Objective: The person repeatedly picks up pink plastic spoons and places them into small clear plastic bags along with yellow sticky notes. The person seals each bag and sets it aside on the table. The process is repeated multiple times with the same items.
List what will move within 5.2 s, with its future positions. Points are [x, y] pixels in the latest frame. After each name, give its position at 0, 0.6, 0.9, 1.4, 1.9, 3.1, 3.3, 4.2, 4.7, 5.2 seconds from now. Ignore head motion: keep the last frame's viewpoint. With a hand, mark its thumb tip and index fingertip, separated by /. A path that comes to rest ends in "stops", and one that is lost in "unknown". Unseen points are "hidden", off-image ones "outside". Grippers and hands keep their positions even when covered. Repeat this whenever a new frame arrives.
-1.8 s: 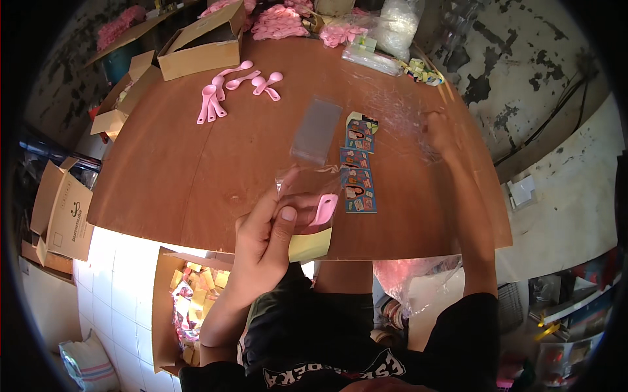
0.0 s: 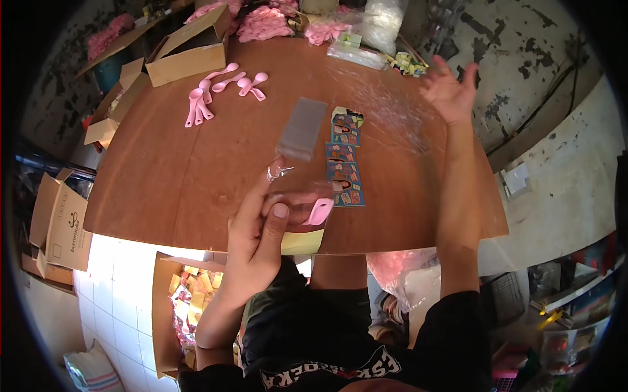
clear packet with pink spoon and yellow card: [305, 216] [311, 200] [317, 188] [295, 191] [293, 203] [286, 212] hidden hidden hidden hidden
left hand: [283, 207]/[280, 162] [287, 187]/[277, 141] [301, 194]/[267, 129] [310, 204]/[286, 148] [279, 192]/[275, 167] [264, 198]/[268, 186] [274, 215]/[267, 190] [287, 274]/[296, 252] [266, 148]/[273, 137] [280, 140]/[284, 136]
right hand: [463, 64]/[433, 63] [386, 111]/[364, 107] [327, 157]/[320, 148] [312, 139]/[305, 135] [308, 182]/[300, 174] [316, 192]/[306, 187] [305, 210]/[301, 187] [303, 147]/[306, 143] stops

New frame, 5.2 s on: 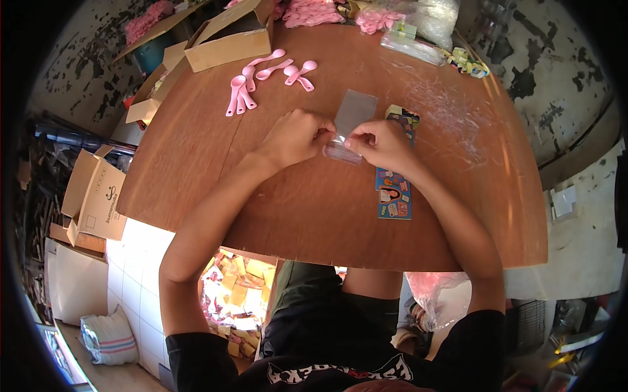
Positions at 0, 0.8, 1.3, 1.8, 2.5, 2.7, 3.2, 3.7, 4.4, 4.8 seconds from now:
small clear plastic bag: [348, 132] [346, 138] [355, 116] [293, 144] [347, 215] [333, 211] [346, 195] [320, 198] [317, 205] [331, 217]
blue printed card with yellow back: [394, 196] [394, 196] [394, 196] [398, 236] [386, 172] [417, 190] [354, 226] [375, 182] [364, 171] [340, 213]
left hand: [325, 136]/[329, 133] [319, 142]/[334, 122] [351, 125]/[352, 106] [277, 135]/[282, 121] [344, 204]/[353, 194] [340, 200]/[346, 188] [332, 193]/[317, 167] [318, 195]/[316, 156] [324, 205]/[329, 157] [341, 207]/[345, 160]
right hand: [350, 140]/[357, 139] [359, 119]/[361, 122] [373, 122]/[376, 110] [406, 275]/[406, 254] [447, 175]/[450, 163] [451, 167]/[446, 157] [382, 196]/[369, 192] [419, 177]/[417, 163] [404, 152]/[401, 141] [360, 201]/[354, 192]

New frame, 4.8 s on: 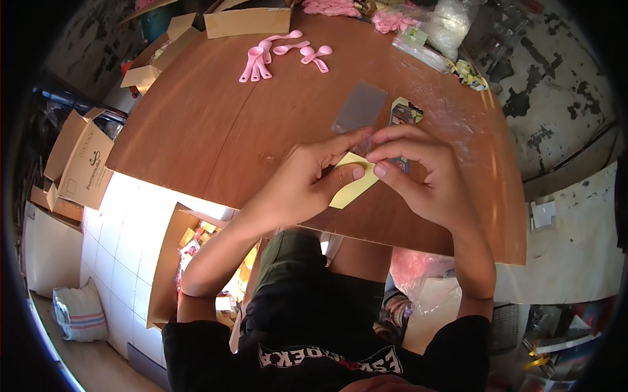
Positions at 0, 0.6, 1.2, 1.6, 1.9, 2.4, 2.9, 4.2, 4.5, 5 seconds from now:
small clear plastic bag: [349, 178] [353, 173] [303, 161] [294, 167] [297, 168] [310, 164] [343, 190] [339, 190] [340, 188] [337, 185]
blue printed card with yellow back: [352, 180] [350, 180] [306, 173] [293, 184] [297, 187] [308, 180] [335, 200] [331, 202] stops
pink plastic measuring spoon: [316, 59] [316, 59] [316, 59] [319, 60] [313, 58] [382, 87] [395, 153] [397, 121] [380, 137] [353, 159]
left hand: [360, 170]/[367, 130] [359, 155]/[369, 118] [313, 166]/[306, 118] [299, 175]/[295, 131] [301, 173]/[296, 131] [320, 164]/[306, 121] [350, 191]/[348, 134] [349, 193]/[340, 127] [353, 195]/[345, 127] [350, 195]/[339, 126]
right hand: [380, 165]/[375, 156] [368, 173]/[361, 161] [333, 120]/[319, 124] [321, 58]/[312, 51] [313, 60]/[308, 58] [383, 60]/[380, 61] [375, 134]/[369, 127] [437, 95]/[425, 78] [407, 105]/[401, 88] [368, 134]/[368, 128]

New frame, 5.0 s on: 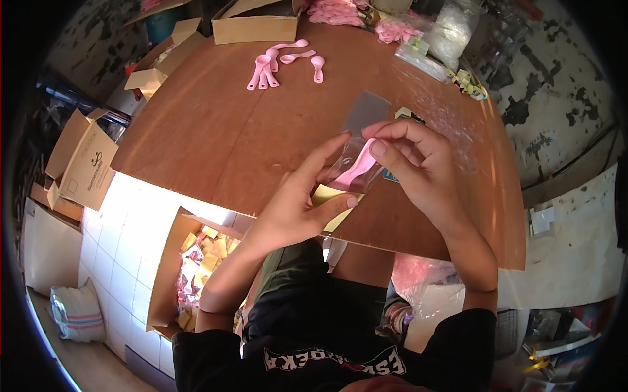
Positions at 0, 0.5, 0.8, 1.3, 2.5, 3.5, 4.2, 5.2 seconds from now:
small clear plastic bag: [342, 192] [340, 186] [385, 130] [355, 191] [381, 172] [364, 161] [362, 172] [359, 196]
blue printed card with yellow back: [335, 207] [332, 205] [378, 141] [342, 212] [374, 191] [369, 180] [360, 191] [358, 199]
pink plastic measuring spoon: [359, 168] [343, 168] [391, 121] hidden hidden [354, 161] hidden hidden
left hand: [354, 202]/[344, 136] [350, 205]/[337, 138] [332, 177]/[303, 116] [352, 147]/[362, 139] [360, 154]/[366, 132] [371, 173]/[369, 129] [347, 160]/[357, 152] [332, 165]/[349, 166]
right hand: [373, 144]/[372, 138] [365, 144]/[365, 127] [398, 93]/[401, 72] [376, 125]/[379, 108] [496, 110]/[487, 103] [385, 146]/[382, 139] [384, 168]/[380, 158] [388, 180]/[378, 177]

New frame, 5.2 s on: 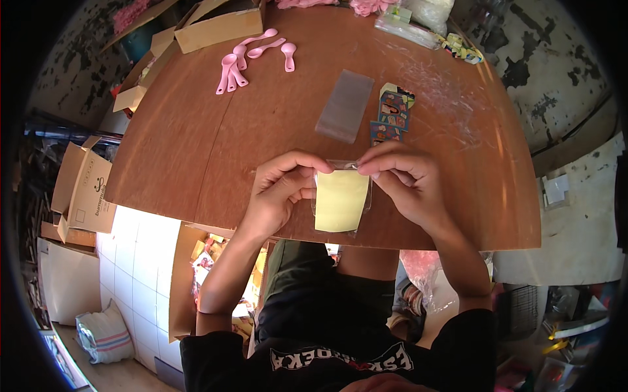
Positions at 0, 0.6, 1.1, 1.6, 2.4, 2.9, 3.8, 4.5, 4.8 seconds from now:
small clear plastic bag: [341, 197] [265, 281] hidden hidden hidden hidden hidden hidden hidden
blue printed card with yellow back: [341, 201] [265, 283] hidden hidden hidden hidden hidden hidden hidden
small clear plastic bag: hidden [341, 105] [347, 106] [351, 106] [311, 149] [287, 138] [325, 159] [347, 171] [335, 186]
blue printed card with yellow back: [386, 137] [386, 137] [386, 137] [386, 137] [388, 154] [384, 229] [368, 152] [345, 192] [325, 204]
left hand: [304, 167]/[325, 164] [262, 286]/[268, 266] [297, 314]/[314, 286] [318, 142]/[328, 121] [302, 164]/[300, 153] [290, 133]/[281, 104] [348, 180]/[343, 131] [359, 180]/[360, 128] [359, 185]/[356, 132]
right hand: [375, 173]/[362, 172] [371, 184]/[369, 171] [352, 126]/[356, 127] [357, 123]/[359, 126] [373, 190]/[380, 156] [406, 255]/[400, 246] [415, 143]/[418, 127] [373, 189]/[360, 170] [362, 179]/[355, 167]

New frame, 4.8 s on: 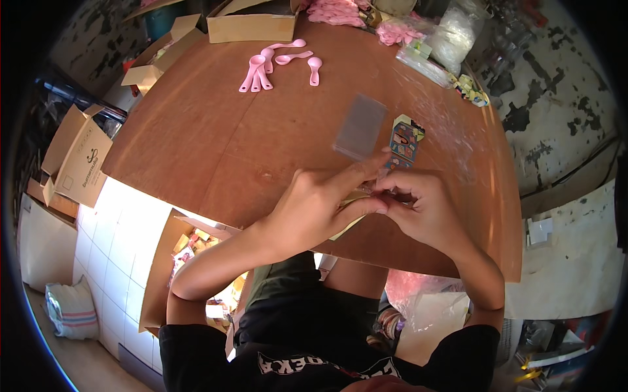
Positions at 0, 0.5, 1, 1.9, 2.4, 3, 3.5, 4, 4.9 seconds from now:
small clear plastic bag: [361, 201] [295, 190] [275, 183] [318, 195] [319, 205] [320, 196] [322, 205] [327, 194] [357, 216]
blue printed card with yellow back: [348, 216] [295, 213] [279, 210] [313, 218] [313, 224] [313, 224] [315, 222] [326, 217] hidden
pink plastic measuring spoon: [315, 71] [315, 71] [312, 75] [362, 122] [354, 139] [358, 134] [348, 147] [345, 157] [358, 229]
left hand: [376, 204]/[383, 156] [304, 200]/[298, 175] [283, 189]/[277, 162] [329, 206]/[323, 164] [332, 211]/[327, 168] [325, 206]/[316, 150] [331, 206]/[319, 150] [326, 177]/[338, 151] [333, 225]/[349, 208]
right hand: [377, 199]/[372, 188] [323, 118]/[317, 115] [327, 83]/[334, 82] [388, 90]/[375, 86] [374, 103]/[362, 100] [376, 99]/[367, 97] [361, 111]/[349, 107] [353, 147]/[373, 116] [380, 203]/[382, 195]

